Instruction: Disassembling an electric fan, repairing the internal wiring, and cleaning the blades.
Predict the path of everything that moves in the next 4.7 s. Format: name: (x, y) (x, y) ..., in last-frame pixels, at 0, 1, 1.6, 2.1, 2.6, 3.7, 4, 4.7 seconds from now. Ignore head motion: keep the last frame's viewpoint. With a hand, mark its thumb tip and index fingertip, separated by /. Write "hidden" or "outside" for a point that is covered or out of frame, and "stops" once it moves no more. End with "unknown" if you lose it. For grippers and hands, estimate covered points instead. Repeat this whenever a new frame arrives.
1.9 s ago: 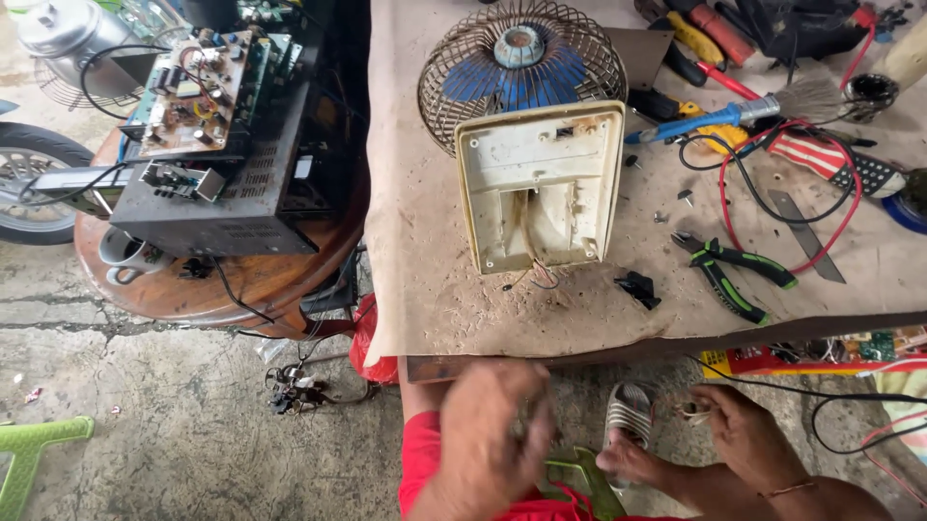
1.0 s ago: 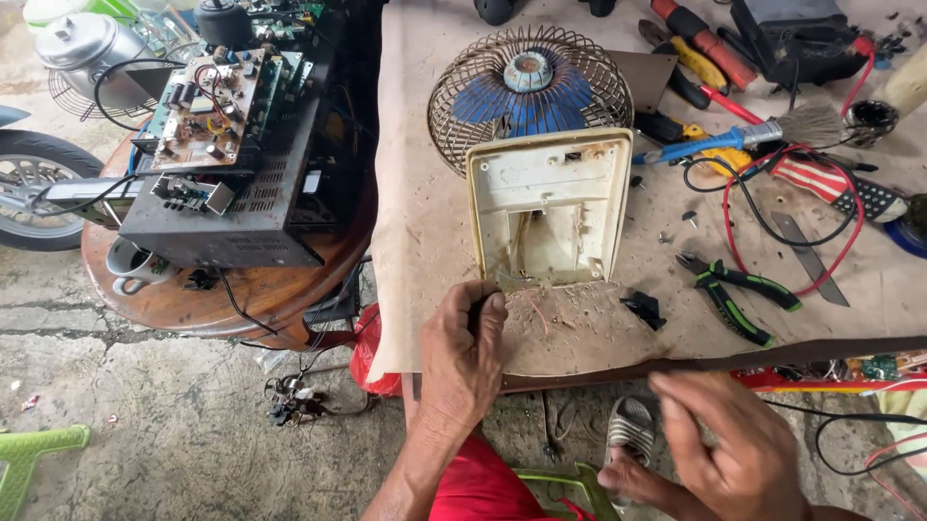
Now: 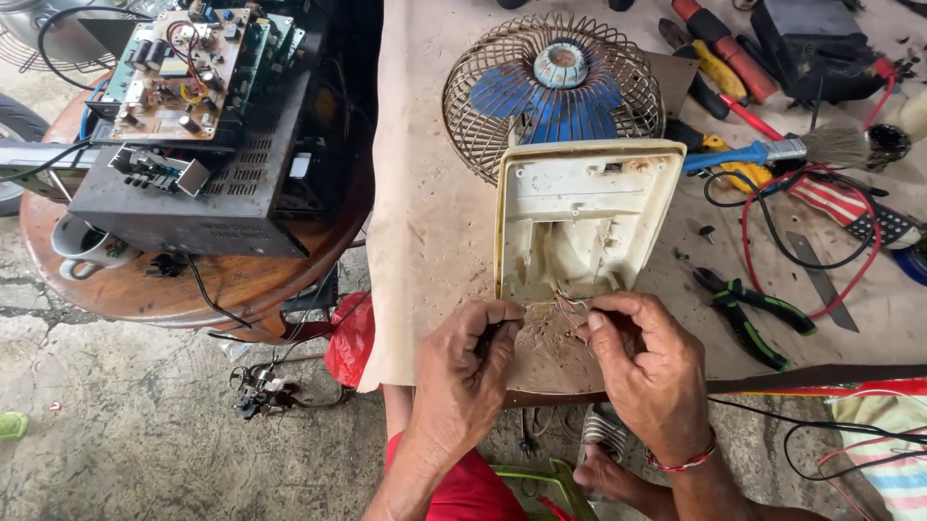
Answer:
left hand: (505, 328)/(519, 319) (519, 321)/(520, 322) (507, 316)/(511, 323) (510, 320)/(513, 326) (522, 335)/(527, 327) (523, 334)/(524, 327) stops
right hand: (594, 320)/(593, 309) (599, 319)/(597, 313) (605, 325)/(591, 321) (569, 343)/(570, 327) (569, 340)/(566, 322) (561, 347)/(560, 322) (559, 355)/(541, 316) (577, 353)/(578, 317)

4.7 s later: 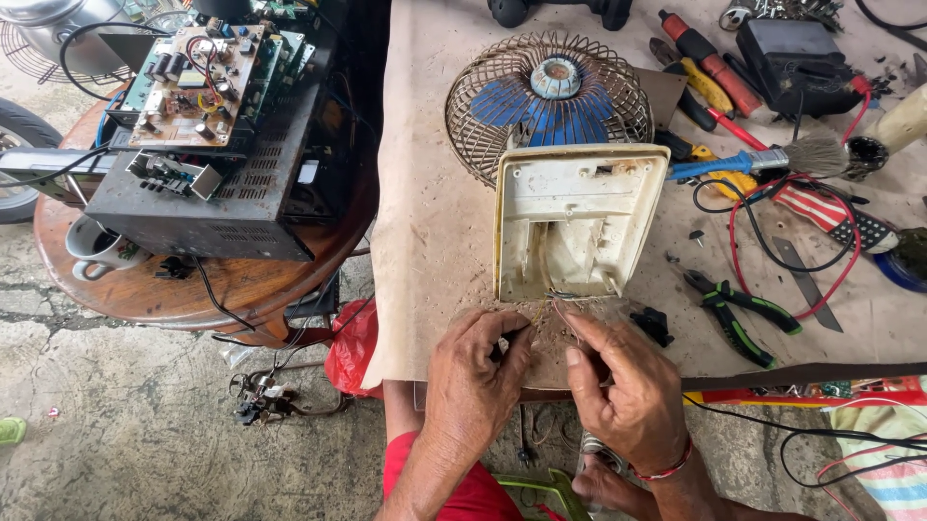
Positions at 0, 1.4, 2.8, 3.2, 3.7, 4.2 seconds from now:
small cream desk fan: (565, 181) (565, 181) (570, 123) (572, 181) (553, 187) (557, 167)
round wire front fan grille: (552, 97) (552, 97) (622, 101) (603, 175) (613, 157) (627, 123)
blue three-blade fan propeller: (547, 106) (547, 106) (601, 80) (575, 157) (580, 149) (599, 113)
left hand: (529, 332)/(524, 326) (523, 333)/(522, 330) (554, 138)/outside (530, 250)/(437, 110) (528, 207)/(430, 107) (471, 129)/(428, 51)
right hand: (573, 349)/(574, 314) (573, 330)/(576, 325) (628, 266)/(597, 213) (629, 330)/(648, 267) (513, 394)/(520, 316) (537, 400)/(546, 323)

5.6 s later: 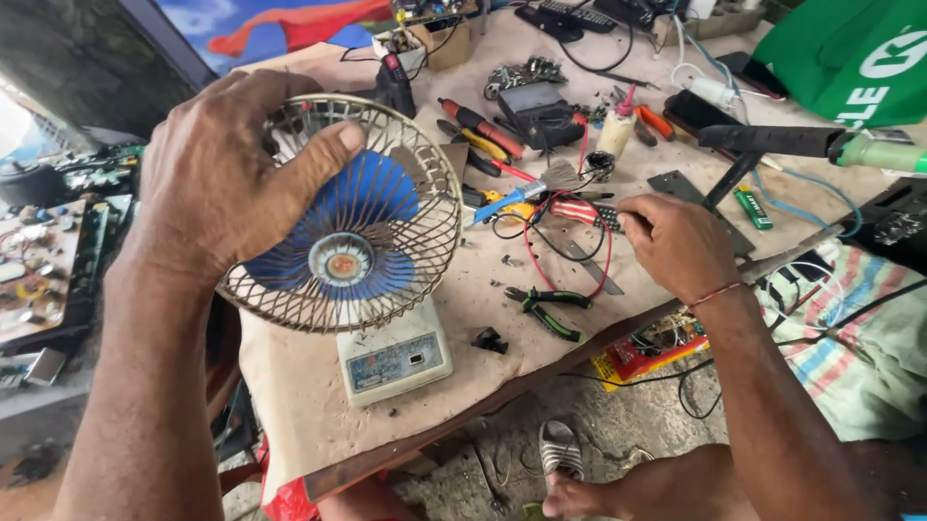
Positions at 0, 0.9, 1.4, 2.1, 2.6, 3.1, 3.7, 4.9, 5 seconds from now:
small cream desk fan: (362, 260) (355, 250) (361, 249) (352, 265) (334, 261) (320, 270) stops
round wire front fan grille: (342, 239) (338, 237) (343, 235) (346, 244) (335, 239) (330, 247) (334, 243) (326, 252) (327, 254)
blue three-blade fan propeller: (345, 232) (340, 223) (344, 220) (341, 230) (328, 227) (319, 238) (327, 237) (333, 229) (337, 228)
thin metal screwdriver: hidden hidden hidden (460, 111) (436, 118) (333, 100) (309, 98) (319, 63) (324, 54)
blue-handled paintbrush: (524, 192) (544, 161) (538, 177) stops
left hand: (356, 129)/(357, 84) (347, 129)/(307, 96) (332, 109)/(313, 91) (289, 106)/(322, 101) (271, 93)/(311, 131) (254, 111)/(302, 119) (262, 100)/(296, 128) (303, 158)/(276, 120) (303, 153)/(280, 120)
right hand: (625, 217)/(618, 209) (543, 173)/(544, 157) (493, 208)/(483, 213) (475, 108)/(475, 100) (448, 115)/(442, 109) (352, 102)/(343, 92) (331, 101)/(319, 91) (279, 9)/(280, 21) (307, 12)/(306, 35)

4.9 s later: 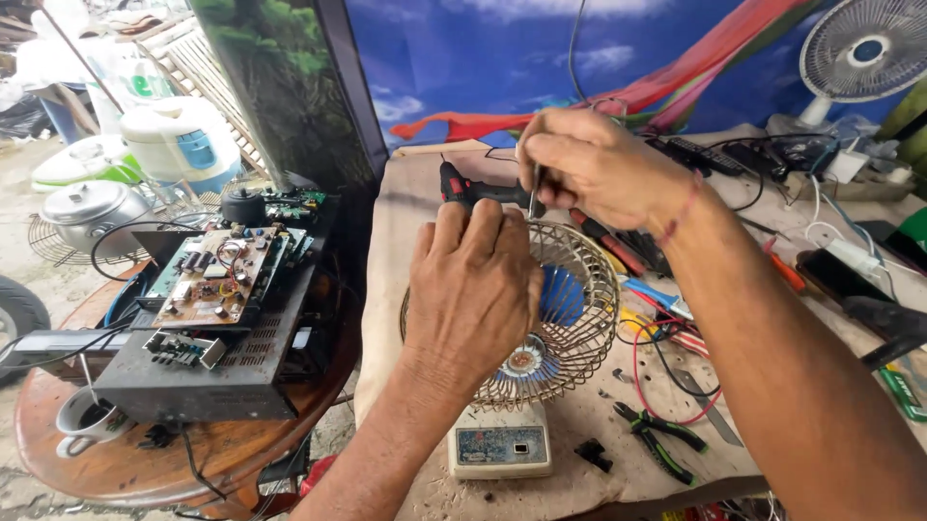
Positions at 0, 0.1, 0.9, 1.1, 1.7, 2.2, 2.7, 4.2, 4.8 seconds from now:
round wire front fan grille: (519, 336) (519, 338) (520, 338) (522, 337) (521, 336) (522, 337) (520, 342) (540, 345) (534, 348)
blue three-blade fan propeller: (529, 318) (533, 319) (519, 328) (521, 327) (522, 330) (523, 331) (523, 333) (491, 316) (487, 315)
thin metal screwdriver: (536, 185) (564, 190) (634, 268) (630, 265) (630, 266) (648, 258) (624, 232) (632, 399) (630, 400)
left hand: (524, 259)/(509, 226) (526, 255)/(512, 227) (578, 236)/(564, 252) (578, 232)/(565, 250) (580, 225)/(565, 250) (579, 228)/(565, 245) (609, 236)/(590, 232) (636, 263)/(605, 260) (635, 268)/(608, 260)
right hand: (523, 146)/(517, 152) (566, 162)/(553, 173) (650, 279)/(646, 268) (641, 283)/(636, 268) (637, 289)/(639, 279) (665, 258)/(659, 254) (630, 214)/(620, 221) (626, 397)/(630, 387) (627, 397)/(622, 390)

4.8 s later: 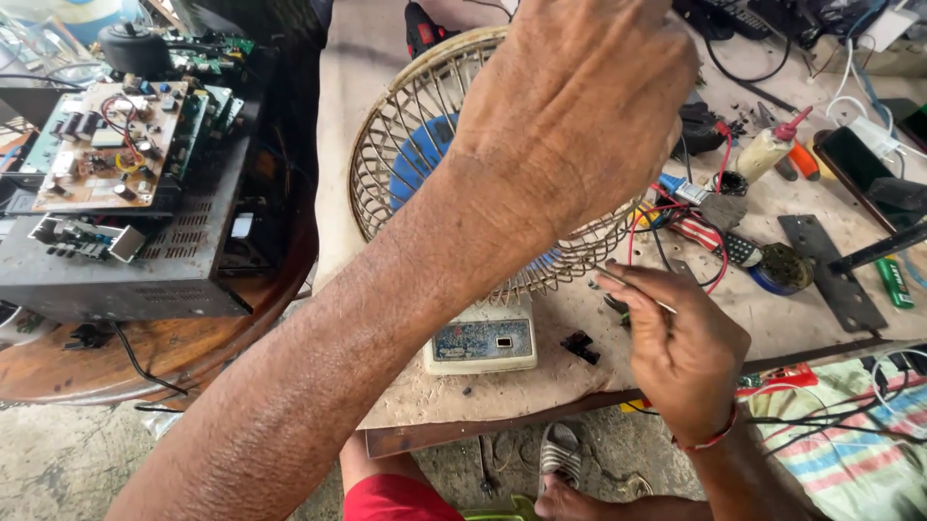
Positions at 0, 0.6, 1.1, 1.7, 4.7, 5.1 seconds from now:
small cream desk fan: (485, 224) (476, 236) (424, 191) stops
round wire front fan grille: (521, 224) (529, 248) (464, 278) (403, 306) hidden hidden
blue three-blade fan propeller: (461, 188) (485, 162) (506, 139) stops
thin metal screwdriver: (634, 288) (652, 274) (639, 273) (582, 294) hidden hidden
left hand: (675, 108)/(636, 98) (698, 121)/(626, 132) unknown
right hand: (633, 284)/(625, 276) (681, 272)/(669, 273) (653, 273)/(640, 276) (599, 282)/(578, 289) (512, 333)/(510, 320) (514, 368)/(508, 354)

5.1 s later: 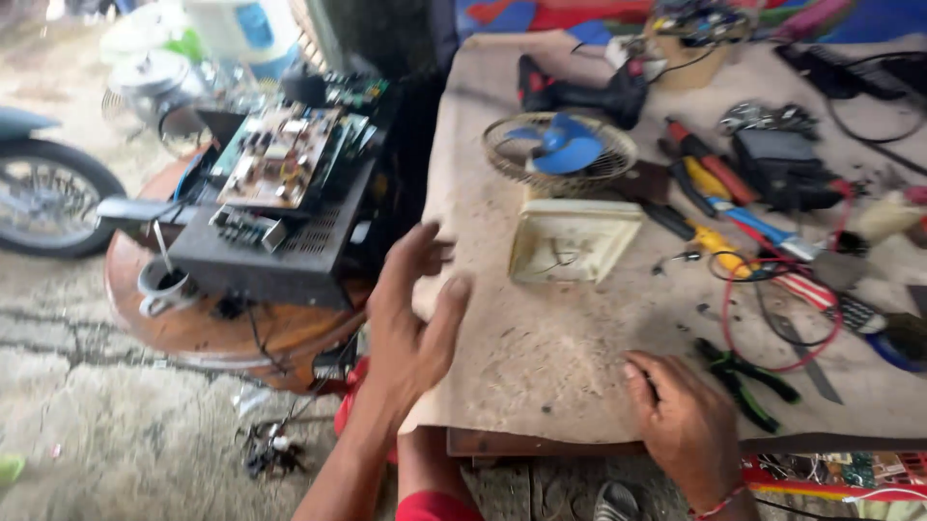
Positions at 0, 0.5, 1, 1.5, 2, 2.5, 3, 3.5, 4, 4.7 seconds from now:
small cream desk fan: (565, 195) (625, 146) (637, 156) (652, 197) (690, 212) (680, 211) (678, 215) (662, 228) (655, 234) (657, 224)
blue three-blade fan propeller: (559, 145) (668, 84) (663, 101) (671, 177) (709, 192) (696, 192) (685, 191) (674, 201) (686, 212) (765, 174)
thin metal screwdriver: hidden hidden hidden hidden (746, 276) (751, 215) (742, 202) (734, 190) hidden hidden
left hand: (460, 279)/(437, 224) (639, 171)/(631, 193) (640, 328)/(647, 304) (676, 398)/(664, 331) (557, 202)/(541, 148) (543, 184)/(609, 162) (563, 196)/(598, 172) (571, 251)/(592, 220) (544, 245)/(573, 201) (626, 255)/(658, 137)
right hand: (632, 371)/(628, 356) (682, 348)/(675, 328) (737, 343)/(708, 326) (728, 339)/(699, 314) (769, 260)/(769, 252) (723, 273)/(753, 226) (657, 270)/(669, 240) (747, 221)/(731, 205) (710, 252)/(687, 193) (725, 208)/(720, 207)

